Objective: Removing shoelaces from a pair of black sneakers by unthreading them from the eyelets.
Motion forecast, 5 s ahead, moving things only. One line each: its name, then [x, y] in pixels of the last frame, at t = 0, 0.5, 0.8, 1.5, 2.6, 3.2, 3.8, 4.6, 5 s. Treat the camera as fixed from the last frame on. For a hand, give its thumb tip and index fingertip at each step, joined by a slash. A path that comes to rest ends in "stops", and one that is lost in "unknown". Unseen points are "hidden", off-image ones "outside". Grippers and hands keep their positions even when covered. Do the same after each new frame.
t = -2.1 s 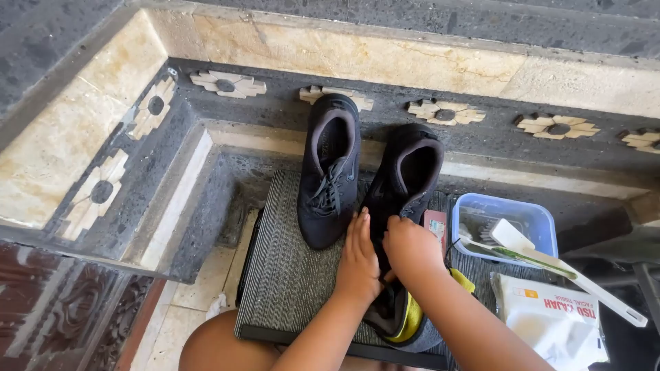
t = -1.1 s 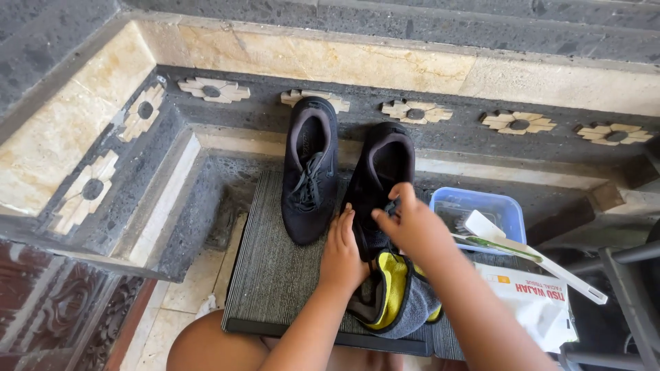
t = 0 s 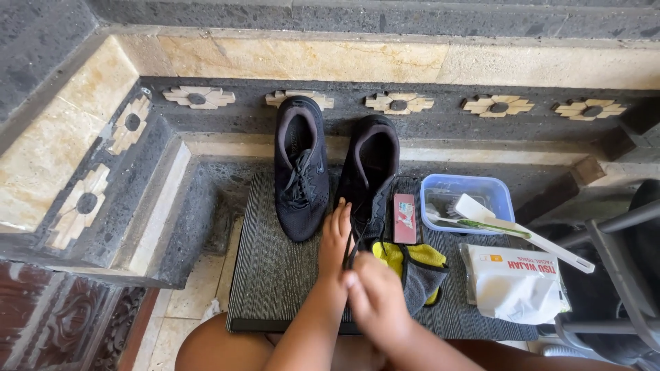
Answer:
black shoelace: [353, 247] [399, 180] [395, 197] [391, 209] [351, 258] [393, 216] [378, 219] [388, 234] [394, 229]
left hand: [345, 230]/[349, 205] [366, 246]/[349, 203] [365, 248]/[349, 204] [346, 219]/[347, 207] [380, 227]/[333, 203] [360, 223]/[334, 205] [354, 230]/[334, 202] [386, 223]/[335, 203] [380, 220]/[337, 203]
right hand: [350, 276]/[354, 288] [378, 213]/[390, 191] [383, 228]/[390, 199] [400, 207]/[376, 220] [345, 271]/[350, 292] [371, 236]/[378, 211] [362, 227]/[378, 236] [375, 247]/[389, 256] [378, 249]/[391, 257]

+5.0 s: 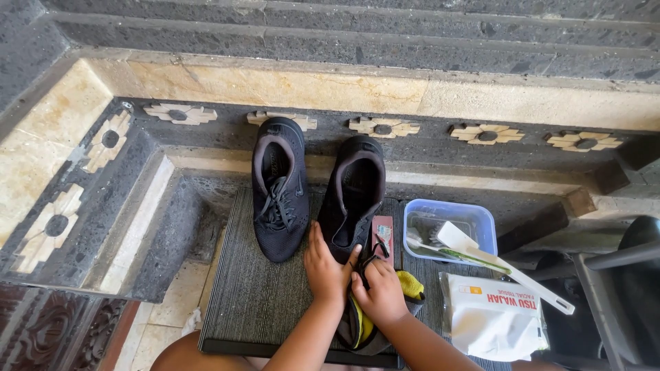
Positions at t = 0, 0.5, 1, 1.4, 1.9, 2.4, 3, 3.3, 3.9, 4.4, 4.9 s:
black shoelace: [373, 255] [367, 260] [362, 282] [362, 269] [352, 275] [345, 274] [343, 276] [339, 277] [339, 271] [360, 280] [376, 276]
left hand: [358, 245]/[316, 225] [360, 261]/[356, 253] [305, 235]/[314, 232] [324, 246]/[326, 246] [319, 240]/[323, 238] [328, 237]/[332, 235] [323, 236]/[326, 234] [316, 240]/[323, 227] [330, 237]/[327, 237] [334, 237]/[326, 234] [337, 247]/[324, 232]
right hand: [356, 275]/[368, 283] [356, 274]/[366, 280] [361, 274]/[351, 290] [354, 279]/[364, 289] [359, 267]/[361, 256] [351, 251]/[346, 230] [337, 239]/[341, 236] [336, 242]/[344, 238] [338, 241]/[343, 240] [367, 212]/[362, 215] [405, 218]/[394, 215]

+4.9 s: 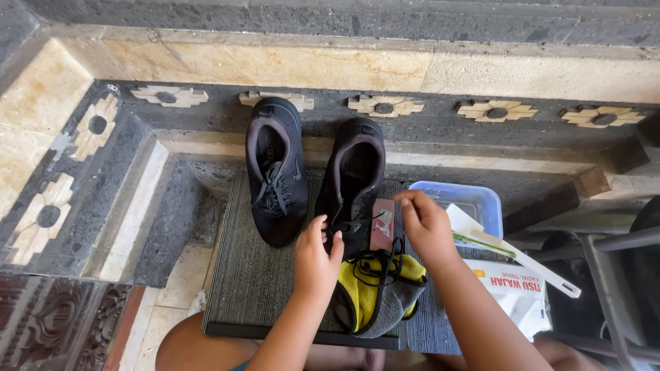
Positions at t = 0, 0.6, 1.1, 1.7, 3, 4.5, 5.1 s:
black shoelace: [376, 263] [373, 267] [367, 263] [366, 256] [357, 243] [362, 229] [374, 267]
left hand: [337, 234]/[323, 218] [350, 246]/[352, 241] [347, 245]/[345, 244] [348, 235]/[351, 228] [349, 230]/[354, 228] [361, 229]/[358, 218] [369, 251]/[353, 220]
right hand: [407, 203]/[396, 201] [385, 245]/[384, 239] [363, 242]/[369, 235] [368, 232]/[369, 230] [362, 231]/[358, 212] [365, 226]/[364, 222] [360, 209]/[355, 219]

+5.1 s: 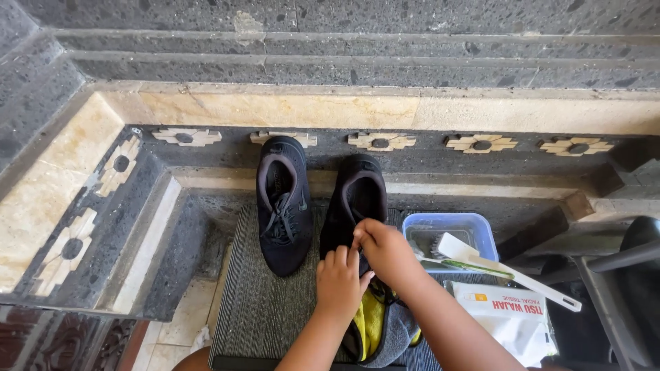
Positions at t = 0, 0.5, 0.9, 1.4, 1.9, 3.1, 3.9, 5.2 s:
black sneaker: [354, 212] [353, 213] [352, 214] [349, 226] [351, 222] [353, 213] [356, 213] [359, 218]
black shoelace: [377, 289] [371, 276] [356, 255] [367, 283] [371, 282] [378, 279] [381, 273] [340, 253]
left hand: [371, 275]/[355, 245] [365, 269]/[353, 249] [361, 272]/[352, 259] [363, 271]/[350, 260] [360, 271]/[350, 260] [386, 301]/[352, 256] [349, 296]/[354, 267] [335, 257]/[338, 253]
right hand: [361, 233]/[357, 243] [356, 244]/[375, 238] [363, 258]/[372, 273] [351, 218]/[349, 202] [364, 250]/[371, 246] [374, 241]/[358, 233] [356, 239]/[358, 235] [354, 257]/[342, 248]

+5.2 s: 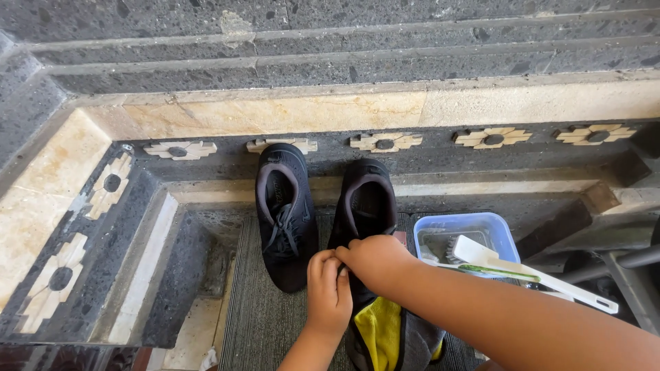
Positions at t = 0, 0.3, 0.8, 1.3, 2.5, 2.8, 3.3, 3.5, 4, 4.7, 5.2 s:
black sneaker: [365, 227] [361, 223] [360, 232] [359, 212] [359, 236] [362, 233] [360, 230] [364, 231] [356, 208] [350, 229] [363, 233]
black shoelace: [346, 266] [345, 257] [352, 229] [344, 239] [355, 245] [365, 276] [362, 270] [367, 277] [373, 239] [359, 273] [394, 236]
left hand: [342, 271]/[345, 266] [386, 303]/[339, 266] [378, 292]/[355, 271] [376, 292]/[354, 272] [373, 293]/[349, 276] [372, 293]/[351, 274] [372, 293]/[350, 281] [371, 297]/[351, 284] [376, 266]/[348, 261] [371, 290]/[334, 258] [380, 298]/[347, 265]
right hand: [362, 269]/[349, 260] [355, 257]/[344, 250] [349, 212]/[345, 221] [345, 248]/[353, 237] [346, 221]/[373, 237] [370, 291]/[393, 266] [361, 268]/[379, 277] [361, 257]/[373, 274] [373, 214]/[381, 227] [354, 245]/[348, 249] [392, 212]/[381, 227]

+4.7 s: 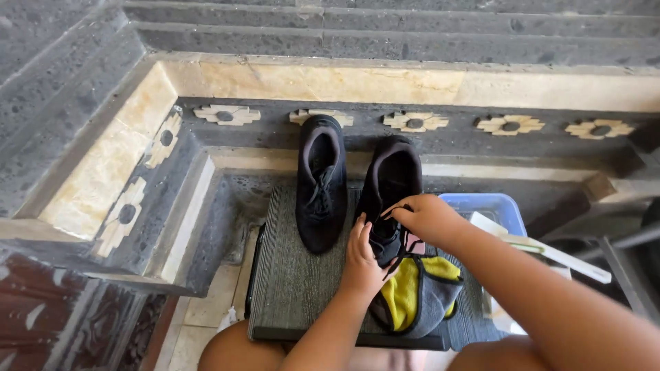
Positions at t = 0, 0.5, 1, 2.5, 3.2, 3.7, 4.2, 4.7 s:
black sneaker: [388, 201] [399, 206] [435, 191] [393, 238] [403, 218] [411, 222] stops
black shoelace: [395, 235] [431, 205] [471, 177] [474, 189] [478, 191] [460, 190] [444, 200] [432, 232]
left hand: [395, 259]/[370, 224] [404, 266]/[381, 231] [392, 263]/[387, 235] [361, 266]/[370, 234] [390, 242]/[382, 216] [398, 204]/[402, 204] [417, 159]/[427, 163] [388, 228]/[373, 233]
right hand: [395, 210]/[386, 215] [432, 186]/[421, 196] [483, 148]/[476, 149] [480, 184]/[462, 181] [501, 180]/[459, 179] [488, 173]/[462, 193] [465, 179]/[439, 176] [430, 209]/[420, 214]

